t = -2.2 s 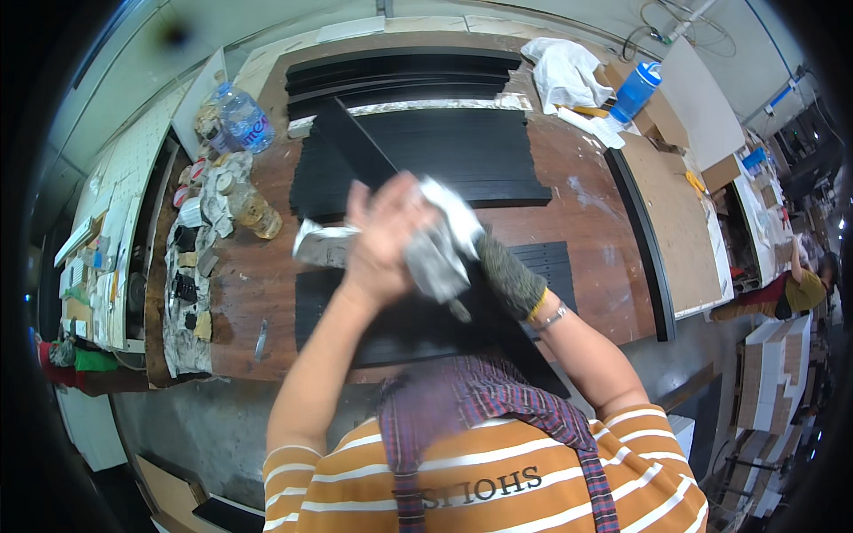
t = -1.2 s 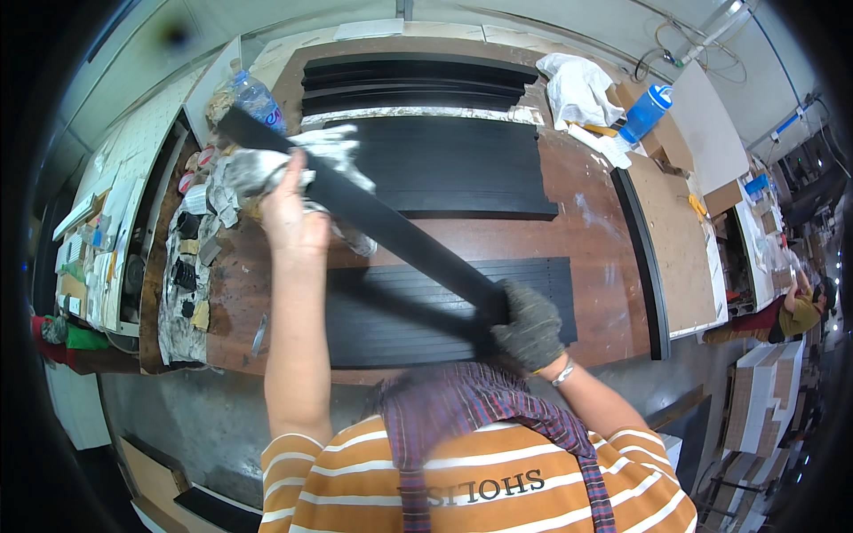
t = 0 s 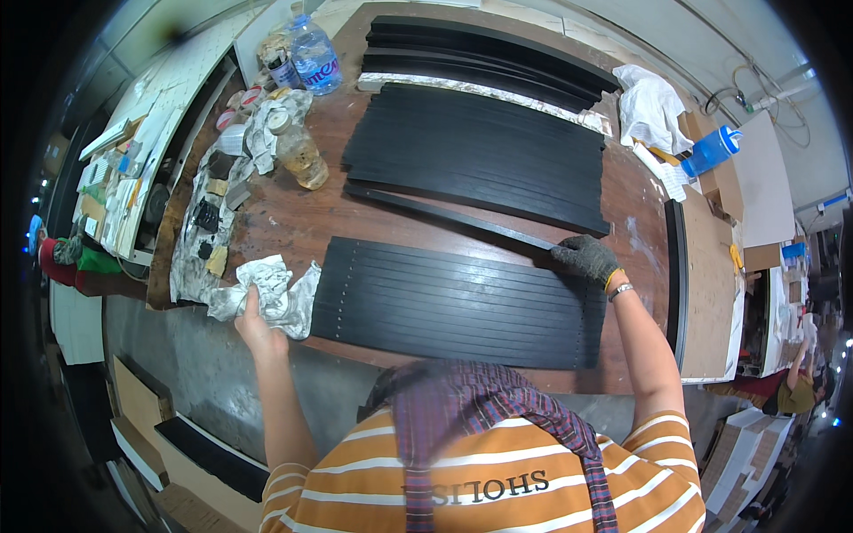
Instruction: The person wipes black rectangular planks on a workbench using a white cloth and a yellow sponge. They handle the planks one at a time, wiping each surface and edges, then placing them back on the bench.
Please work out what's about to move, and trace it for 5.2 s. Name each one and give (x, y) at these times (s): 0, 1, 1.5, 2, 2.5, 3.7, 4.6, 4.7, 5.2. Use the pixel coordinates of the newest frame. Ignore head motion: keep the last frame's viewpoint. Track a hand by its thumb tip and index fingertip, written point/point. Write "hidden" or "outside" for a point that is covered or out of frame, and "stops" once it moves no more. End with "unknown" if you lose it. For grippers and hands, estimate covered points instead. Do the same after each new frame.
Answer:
black rectangular plank: (467, 224) (477, 210) stops
black rectangular plank: (469, 259) (470, 263) (477, 260) (502, 281) (482, 256) (599, 270) (537, 175) (509, 224) (473, 218)
stained white cloth: (271, 293) (337, 276) (428, 246) (320, 176) (327, 162) (541, 305) (422, 271) (424, 284) (357, 308)
left hand: (252, 284)/(256, 278) (325, 279)/(302, 245) (404, 283)/(422, 251) (334, 195)/(321, 172) (331, 148)/(336, 138) (522, 325)/(520, 306) (423, 295)/(416, 273) (425, 304)/(415, 283) (363, 320)/(355, 302)
right hand: (554, 262)/(559, 249) (533, 272)/(539, 265) (528, 301)/(544, 277) (557, 368)/(575, 343) (539, 376)/(565, 350) (697, 216)/(659, 205) (571, 262)/(579, 241) (556, 261)/(558, 240) (517, 238)/(523, 230)

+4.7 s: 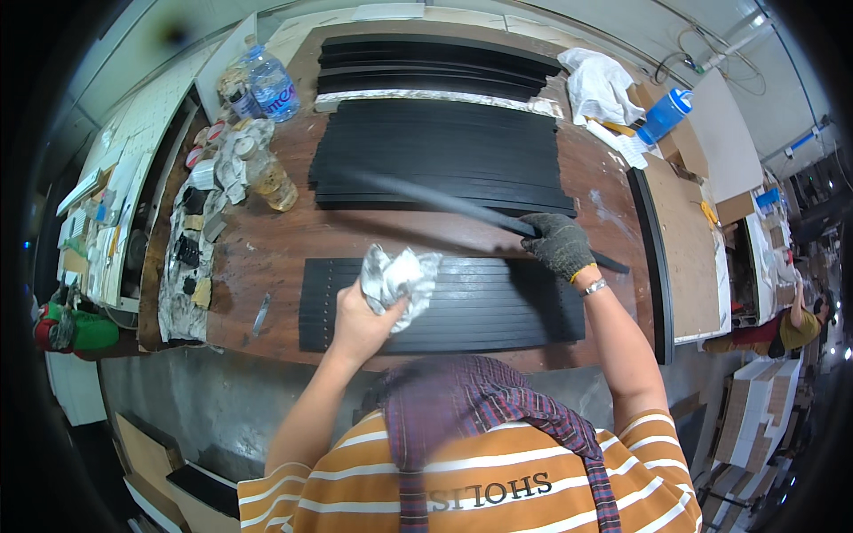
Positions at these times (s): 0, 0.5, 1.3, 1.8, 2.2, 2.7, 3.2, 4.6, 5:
black rectangular plank: (473, 213) (438, 214) stops
black rectangular plank: (450, 263) (450, 263) (440, 264) (460, 276) (443, 283) (449, 297) (452, 309) (447, 315) (443, 294)
stained white cloth: (400, 280) (341, 316) (424, 257) (353, 231) (262, 207) (291, 223) (343, 253) (338, 262) (337, 246)
left hand: (404, 299)/(391, 280) (349, 327)/(338, 311) (439, 286)/(441, 237) (374, 264)/(370, 242) (267, 192)/(270, 184) (294, 208)/(295, 203) (346, 240)/(353, 228) (336, 245)/(344, 240) (340, 226)/(346, 220)
right hand: (525, 241)/(524, 221) (485, 227)/(490, 219) (489, 278)/(497, 251) (518, 333)/(531, 302) (527, 369)/(547, 338) (520, 388)/(537, 368) (535, 390)/(543, 366) (545, 383)/(543, 368) (525, 376)/(538, 358)

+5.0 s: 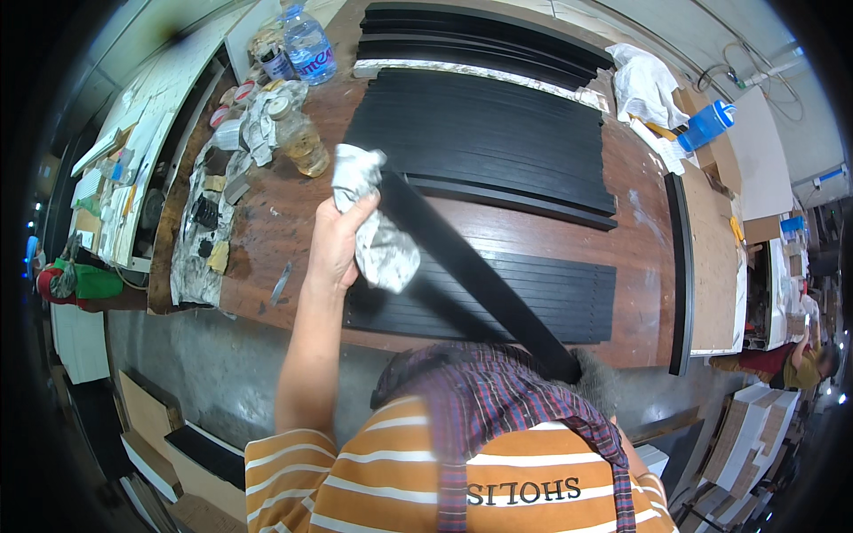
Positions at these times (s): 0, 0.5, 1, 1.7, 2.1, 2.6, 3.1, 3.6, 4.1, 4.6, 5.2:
black rectangular plank: (480, 280) (501, 192) (638, 211) (663, 237) (685, 262) (654, 234) (663, 187) (402, 254) (342, 273) stops
stained white cloth: (373, 220) (471, 175) (419, 251) (474, 174) (504, 319) (431, 253) (489, 283) (468, 272) stops
left hand: (379, 199)/(386, 193) (518, 194)/(520, 168) (460, 273)/(452, 254) (464, 216)/(456, 154) (491, 339)/(500, 302) (445, 261)/(454, 220) (458, 304)/(486, 257) (216, 258)/(212, 246) (194, 228)/(190, 225) (190, 228)/(187, 225) (188, 244)/(187, 242)
right hand: (549, 372)/(564, 355) (555, 182)/(556, 161) (687, 161)/(670, 151) (731, 218)/(712, 201) (747, 244)/(721, 215) (670, 206)/(661, 177) (650, 200)/(628, 176) (453, 330)/(458, 300) (369, 329)/(386, 288) (358, 316)/(375, 275) (369, 314)/(373, 269)

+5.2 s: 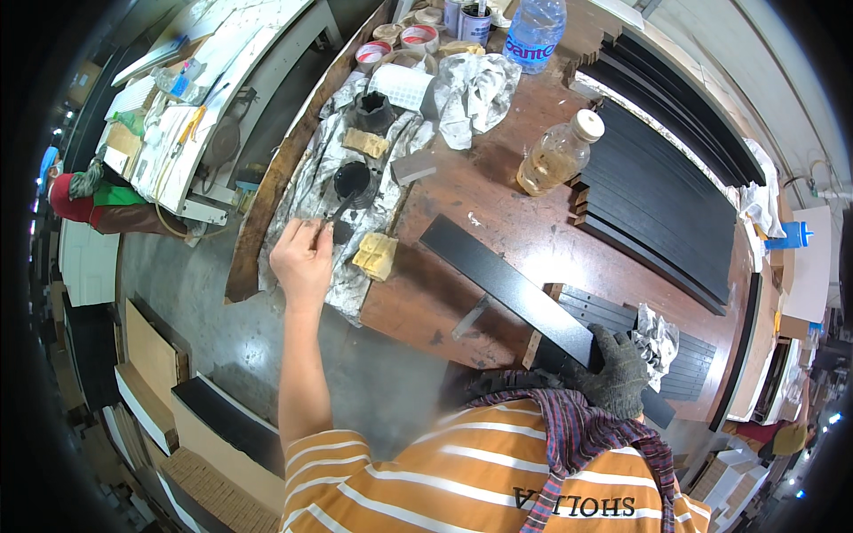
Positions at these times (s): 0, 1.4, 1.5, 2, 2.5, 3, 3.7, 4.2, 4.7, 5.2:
black rectangular plank: (544, 314) (545, 316) (545, 316) (552, 313) (628, 318) (662, 371) (642, 374) (648, 366) (636, 357) (621, 349)
stained white cloth: (654, 344) (654, 344) (654, 344) (654, 344) (654, 344) (643, 313) (674, 285) (686, 306) (607, 280) (607, 280)
thin black-stained metal blade: (339, 212) (389, 250) (389, 250) (340, 178) (362, 199) hidden hidden hidden hidden hidden
left hand: (323, 226)/(321, 222) (354, 264)/(352, 259) (355, 264)/(352, 259) (323, 191)/(326, 191) (517, 266)/(515, 238) (636, 305)/(641, 301) (630, 265)/(661, 254) (647, 289)/(650, 280) (486, 237)/(476, 219) (376, 256)/(356, 238)
right hand: (576, 368)/(594, 328) (587, 371)/(604, 329) (587, 371)/(604, 329) (587, 369)/(605, 330) (634, 378)/(661, 350) (649, 423)/(674, 406) (642, 418)/(659, 402) (645, 416)/(666, 397) (644, 414)/(666, 387) (640, 401)/(660, 374)

